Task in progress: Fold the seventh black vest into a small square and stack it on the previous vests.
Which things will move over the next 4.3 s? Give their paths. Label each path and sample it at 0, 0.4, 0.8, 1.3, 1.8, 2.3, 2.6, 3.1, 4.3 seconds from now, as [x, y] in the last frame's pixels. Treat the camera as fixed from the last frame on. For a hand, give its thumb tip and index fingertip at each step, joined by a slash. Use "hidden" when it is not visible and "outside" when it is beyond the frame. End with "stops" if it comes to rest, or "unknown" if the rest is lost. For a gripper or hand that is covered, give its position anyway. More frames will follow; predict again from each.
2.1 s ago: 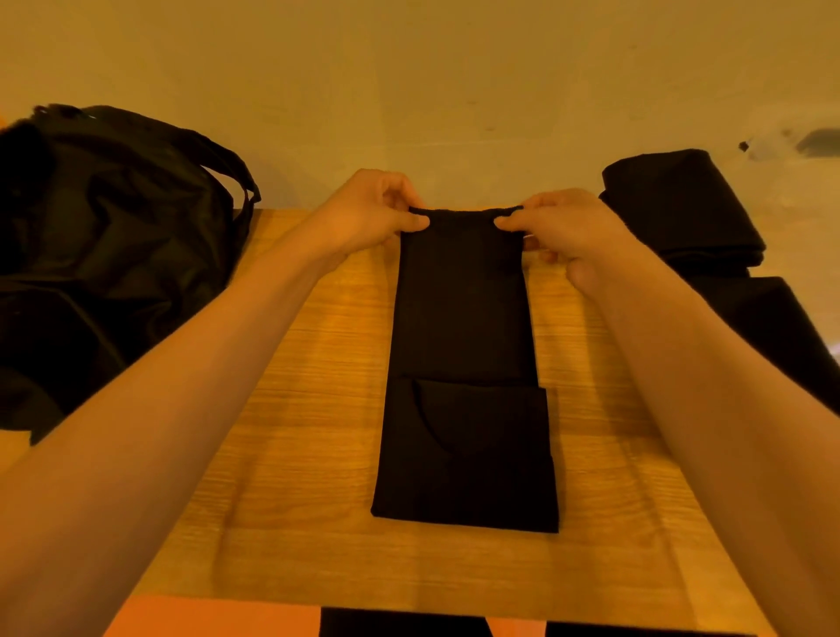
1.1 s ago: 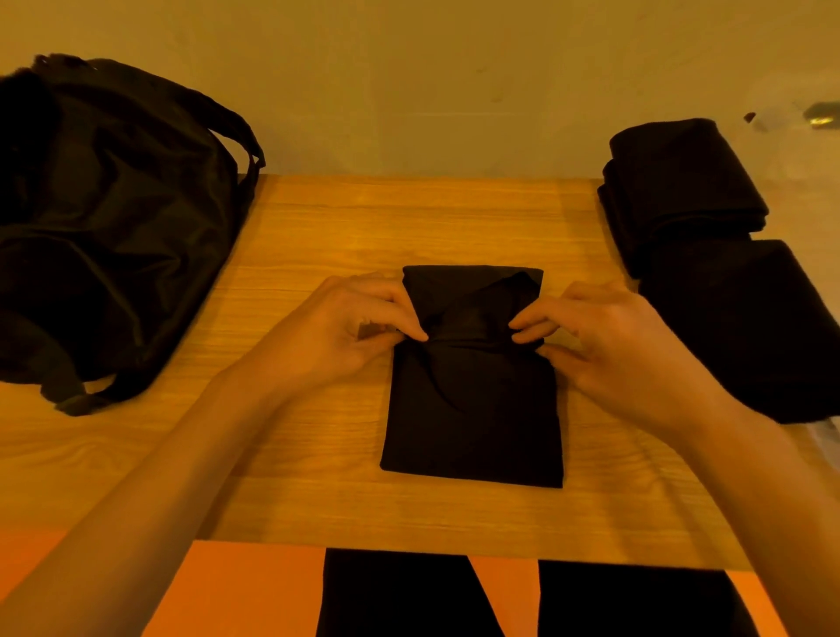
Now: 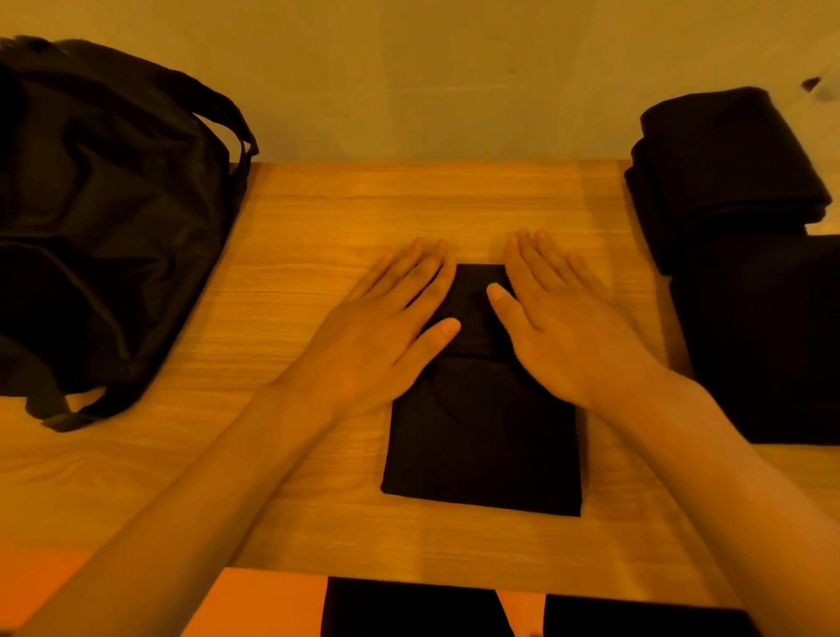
black vest: [482, 389] [481, 391] [482, 395] [482, 407] [485, 466] [488, 596] [500, 550] [482, 438] [478, 448]
left hand: [455, 316]/[454, 255] [405, 362]/[406, 288] [423, 506]/[432, 435] [421, 543]/[423, 452] [420, 562]/[427, 545] outside/[434, 630] [414, 516]/[433, 479] [412, 381]/[408, 364] [317, 399]/[313, 299]
right hand: [494, 284]/[512, 230] [516, 350]/[526, 270] [498, 509]/[493, 397] [521, 546]/[516, 442] [546, 603]/[525, 527] outside/[568, 636] [594, 536]/[556, 486] [518, 382]/[523, 364] [573, 426]/[569, 328]

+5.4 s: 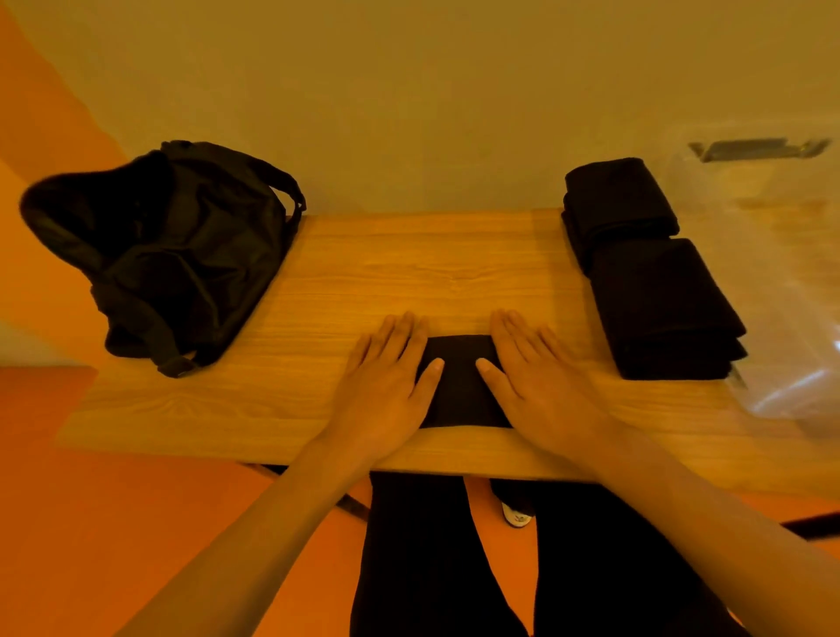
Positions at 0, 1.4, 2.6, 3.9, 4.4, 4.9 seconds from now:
black vest: [465, 381] [468, 409] [663, 281] [670, 269] [670, 247] [676, 243]
left hand: [440, 358]/[423, 313] [419, 422]/[394, 433] [642, 248]/[623, 257] [598, 234]/[609, 229] unknown
right hand: [483, 360]/[494, 312] [458, 378]/[464, 373] [662, 273]/[670, 236] [644, 264]/[644, 241] [645, 260]/[647, 235] [657, 284]/[654, 255]

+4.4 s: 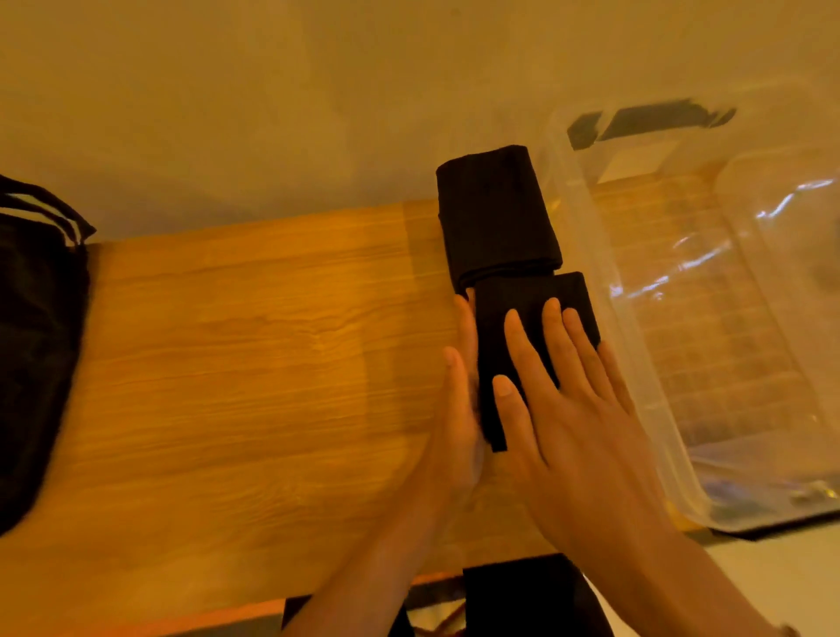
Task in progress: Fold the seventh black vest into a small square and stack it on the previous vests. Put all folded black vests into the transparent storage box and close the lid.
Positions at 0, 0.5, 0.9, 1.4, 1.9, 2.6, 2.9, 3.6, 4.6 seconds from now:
stack of folded black vests: [535, 357] [535, 357] [535, 361] [532, 359] [500, 376] [378, 396] [375, 390] [394, 398] [418, 432]
right hand: [506, 379]/[517, 311] [514, 430]/[520, 355] [526, 400]/[539, 343] [569, 413]/[564, 355] [538, 408]/[532, 355] [405, 353]/[398, 333] [387, 310]/[387, 290] [356, 349]/[395, 370] [399, 389]/[445, 365]

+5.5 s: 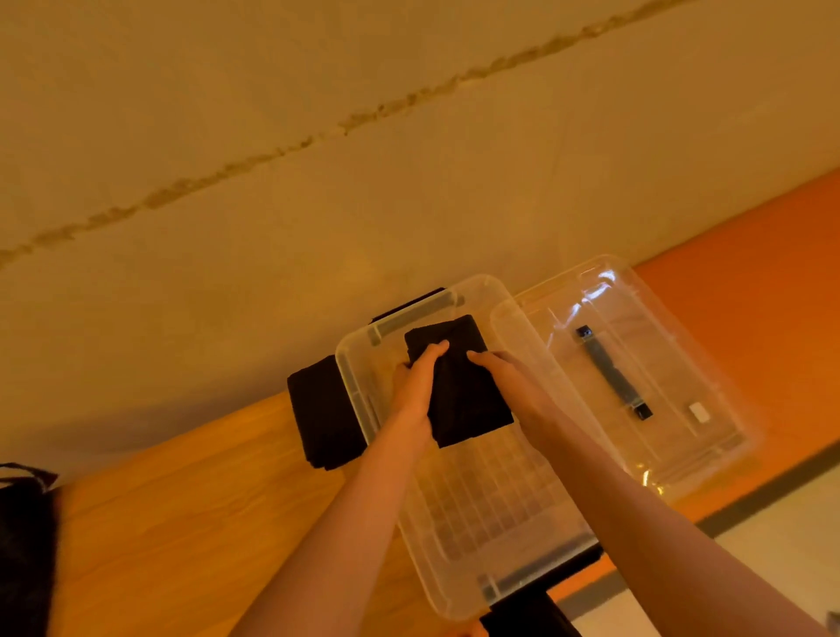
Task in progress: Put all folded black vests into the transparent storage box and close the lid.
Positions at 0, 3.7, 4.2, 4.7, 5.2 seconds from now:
stack of folded black vests: [458, 380] [479, 351] stops
stack of folded black vests: [324, 412] [298, 415] [302, 425] [197, 463] [444, 455]
right hand: [466, 353]/[467, 359] [311, 422]/[324, 384] [322, 437]/[333, 394] [244, 459]/[292, 380] [453, 422]/[481, 367]

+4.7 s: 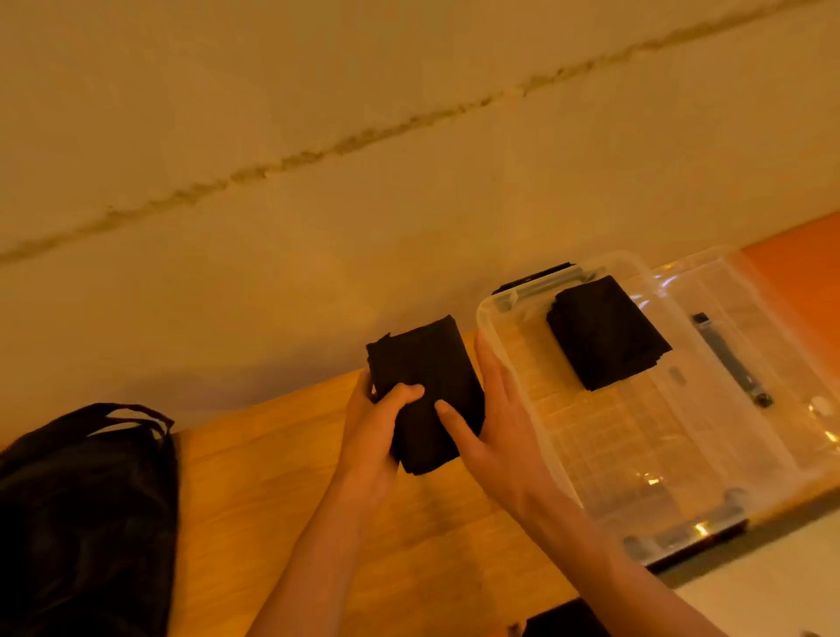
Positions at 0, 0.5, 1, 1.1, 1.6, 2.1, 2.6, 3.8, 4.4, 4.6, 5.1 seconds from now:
stack of folded black vests: [425, 391] [610, 401] [619, 433] [623, 426] [641, 417] [648, 415] [659, 412] [652, 424] stops
transparent box lid with black handle: [732, 360] [732, 360] [732, 360] [732, 360] [732, 360] [732, 360] [732, 360] [732, 360] [816, 342] [806, 327] [732, 359]
left hand: [427, 379]/[410, 362] [636, 371]/[614, 349] [633, 387]/[599, 392] [636, 380]/[591, 388] [623, 408]/[615, 416] [641, 399]/[616, 400] [642, 406]/[625, 413] [819, 387]/[768, 339] outside/[824, 304] outside [723, 340]/[693, 334]
right hand: [438, 398]/[482, 327] [653, 377]/[668, 328] [644, 414]/[655, 411] [647, 407]/[656, 400] [659, 441]/[651, 401] [686, 424]/[659, 391] [711, 450]/[665, 403] outside outside outside [807, 407]/[768, 356]

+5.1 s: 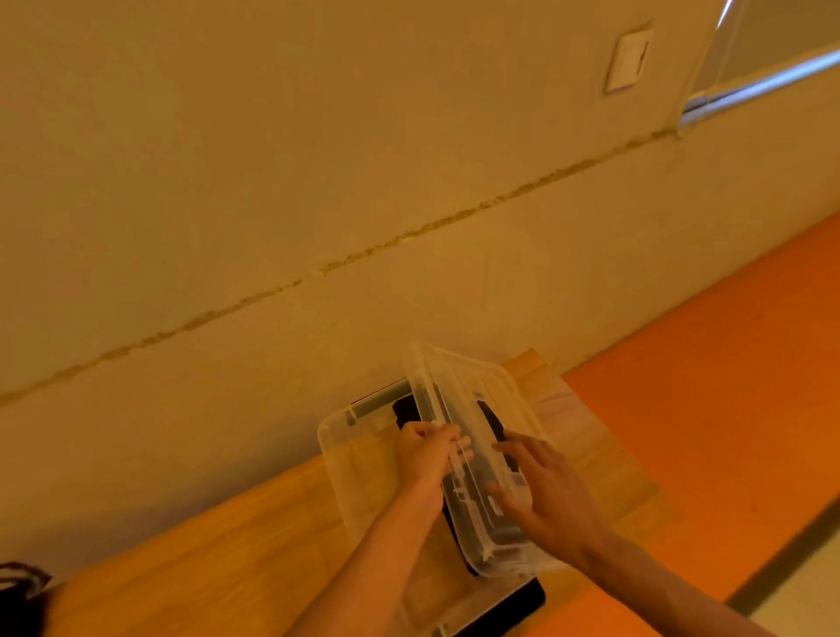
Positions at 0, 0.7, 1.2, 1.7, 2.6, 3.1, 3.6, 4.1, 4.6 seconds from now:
transparent box lid with black handle: [486, 447] [428, 483] [428, 486] [424, 488] stops
left hand: [461, 434]/[446, 432] [395, 543]/[378, 505] [400, 457]/[368, 416] [417, 421]/[382, 384] [412, 423]/[374, 390] [441, 459]/[434, 419] [460, 521]/[448, 460] [464, 532]/[447, 465] [463, 532]/[447, 466]
right hand: [486, 480]/[489, 442] [468, 495]/[477, 443] [473, 612]/[455, 533] [484, 624]/[460, 532] outside/[455, 532] outside/[458, 534] outside/[470, 562] [502, 623]/[477, 560] [495, 620]/[479, 566]

